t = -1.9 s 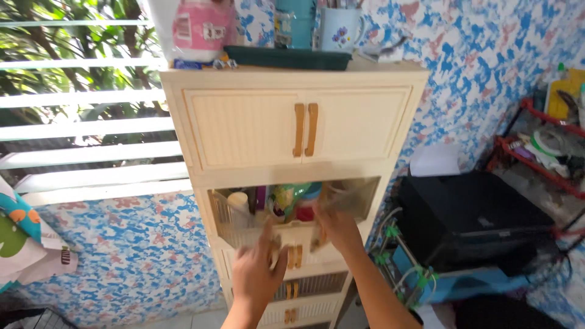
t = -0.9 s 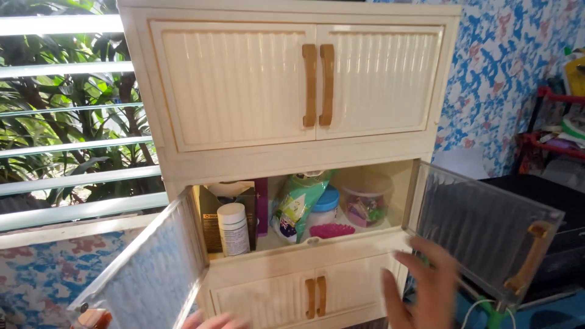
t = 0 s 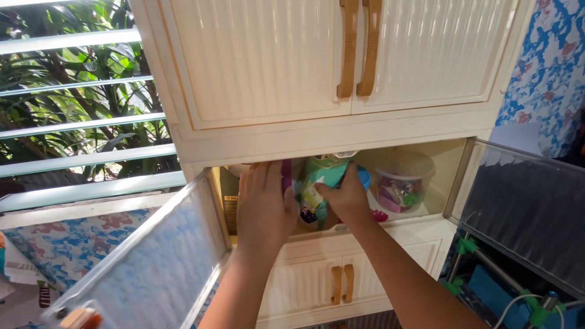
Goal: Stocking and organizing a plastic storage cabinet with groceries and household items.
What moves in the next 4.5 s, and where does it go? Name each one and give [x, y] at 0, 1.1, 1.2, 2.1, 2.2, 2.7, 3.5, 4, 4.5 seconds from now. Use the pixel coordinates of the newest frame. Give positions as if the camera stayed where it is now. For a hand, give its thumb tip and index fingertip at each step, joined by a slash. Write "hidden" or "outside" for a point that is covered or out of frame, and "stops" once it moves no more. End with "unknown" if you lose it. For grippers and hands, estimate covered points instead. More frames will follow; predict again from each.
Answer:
green goat milk pouch: [320, 187] [330, 189] [331, 187] [352, 234] [370, 255] outside outside outside hidden
left hand: [289, 189]/[276, 156] [300, 147]/[296, 127] [303, 151]/[297, 130] [298, 246]/[315, 243] [328, 271]/[344, 264] outside outside outside [341, 275]/[331, 262]
right hand: [316, 185]/[336, 164] [330, 183]/[342, 166] [330, 182]/[341, 165] [381, 220]/[367, 217] [396, 245]/[382, 237] outside outside outside [392, 275]/[387, 267]

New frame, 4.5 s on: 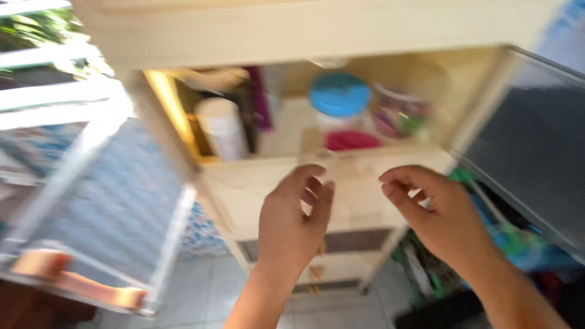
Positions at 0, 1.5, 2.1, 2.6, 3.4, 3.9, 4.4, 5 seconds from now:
white supplement bottle: [222, 129] [206, 131] [201, 129] [206, 129] [189, 145] stops
black box with open flaps: [224, 102] [233, 103] [278, 110] [220, 113] [208, 126] stops
white tub with blue lid: [339, 104] [339, 104] [339, 104] [339, 104] [339, 104] [339, 104] [339, 104] [319, 116]
clear tub of colorful clips: [404, 108] [404, 108] [404, 108] [404, 108] [404, 108] [404, 108] [404, 108] [380, 126]
left hand: [331, 188]/[323, 174] [219, 138]/[180, 102] [219, 145]/[203, 112] [222, 147]/[210, 114] [260, 151]/[260, 117] [279, 138]/[258, 100] [280, 141]/[256, 101] [341, 138]/[304, 96]
right hand: [385, 191]/[381, 183] [246, 110]/[255, 78] [301, 100]/[314, 68] [245, 113]/[259, 79] [263, 102]/[255, 93] [267, 47]/[273, 30] [290, 86]/[294, 68] [378, 122]/[378, 95]

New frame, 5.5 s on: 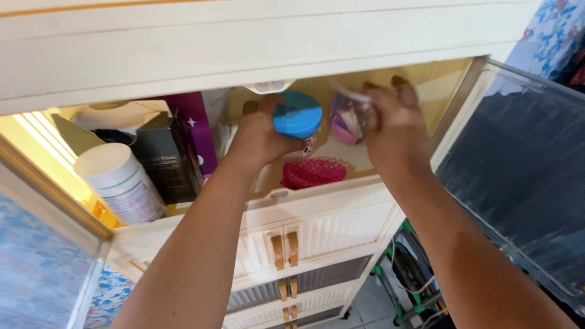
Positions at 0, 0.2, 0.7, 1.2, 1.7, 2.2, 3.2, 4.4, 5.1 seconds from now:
white tub with blue lid: [295, 123] [295, 123] [307, 133] [316, 123] [339, 121] [343, 118] [345, 84] stops
clear tub of colorful clips: [356, 114] [350, 95] [312, 99] [321, 77] [343, 76] [345, 79] [526, 53] stops
pink crocheted cloth: [314, 173] [314, 173] [314, 173] [314, 173] [314, 173] [314, 173] outside hidden hidden
left hand: [306, 144]/[285, 101] [305, 144]/[280, 92] [322, 136]/[285, 90] [324, 128]/[300, 85] [331, 125]/[320, 77] [336, 120]/[337, 109] outside outside outside
right hand: [370, 109]/[367, 91] [378, 83]/[378, 80] [324, 79]/[343, 43] [324, 92]/[365, 31] [358, 79]/[372, 50] [351, 107]/[378, 67] outside unknown

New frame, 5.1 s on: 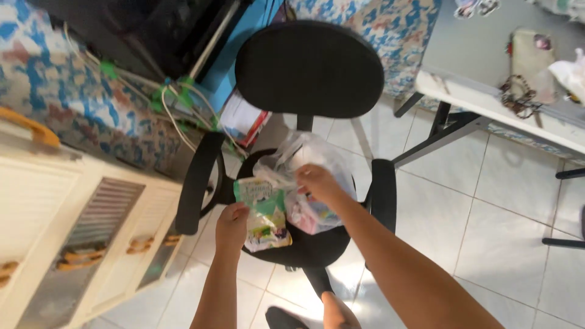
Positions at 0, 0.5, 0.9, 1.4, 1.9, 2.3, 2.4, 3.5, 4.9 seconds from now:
green goat milk pouch: [263, 213] [260, 214] [238, 223] outside outside outside outside outside outside
translucent plastic grocery bag: [311, 185] [243, 177] stops
left hand: [248, 211]/[244, 205] [262, 240]/[256, 242] [233, 259]/[229, 251] outside outside outside outside outside outside
right hand: [298, 177]/[297, 175] [267, 233]/[281, 218] [253, 229]/[268, 219] outside outside outside outside outside outside

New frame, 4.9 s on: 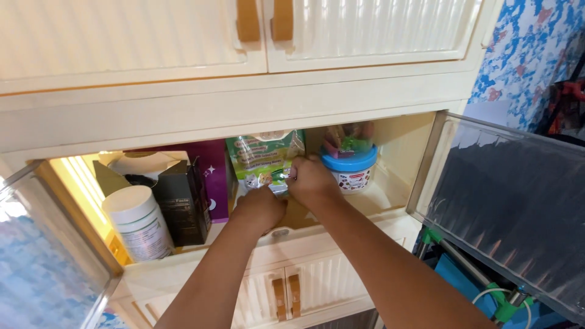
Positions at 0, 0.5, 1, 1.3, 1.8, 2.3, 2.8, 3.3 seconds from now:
translucent ribbed cabinet door: [46, 256] [46, 256] [46, 256] [46, 256] [88, 256] [163, 210] [171, 202] [179, 196]
translucent ribbed cabinet door: [507, 206] [507, 206] [507, 206] [507, 206] [459, 192] [367, 178] [332, 176] [331, 174]
green goat milk pouch: [268, 162] [268, 168] [253, 175] stops
cream ribbed cabinet door: [242, 302] [242, 302] [242, 302] [242, 302] [242, 302] [242, 302] [242, 302] [218, 282]
cream ribbed cabinet door: [338, 281] [338, 281] [338, 281] [338, 281] [338, 281] [338, 281] [338, 281] [323, 258]
left hand: [285, 202]/[270, 203] [286, 196]/[268, 193] [294, 185]/[265, 145] [119, 166]/[70, 95] [71, 314]/[19, 327] [250, 223]/[240, 194] [234, 237]/[225, 197] [264, 265]/[258, 278]
right hand: [291, 179]/[295, 174] [287, 174]/[295, 175] [289, 164]/[287, 165] [320, 128]/[326, 129] [501, 188]/[505, 163] [322, 184]/[334, 167] [279, 210]/[284, 168] [291, 249]/[289, 273]

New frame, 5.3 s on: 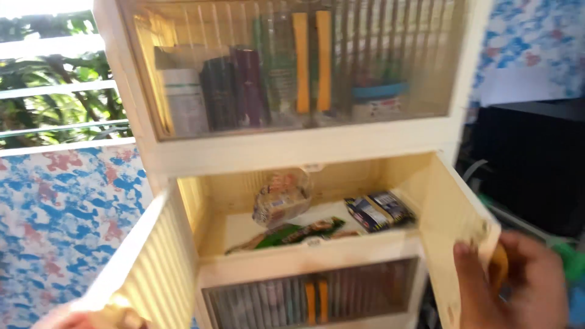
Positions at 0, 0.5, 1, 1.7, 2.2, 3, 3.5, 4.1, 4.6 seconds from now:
cream ribbed cabinet door: [457, 238] [504, 225] [488, 231] stops
clear pack of SkyFlakes crackers: [282, 197] [282, 197] [282, 197] [259, 219] [255, 220] [238, 213] [230, 225] [251, 219] [241, 216]
right hand: [458, 248]/[492, 240] [478, 257]/[513, 249] [319, 220]/[320, 190] [278, 205]/[286, 189] [274, 191]/[292, 185] [245, 202]/[258, 191] [254, 224]/[257, 191] [266, 229]/[278, 204] [258, 219]/[265, 213]

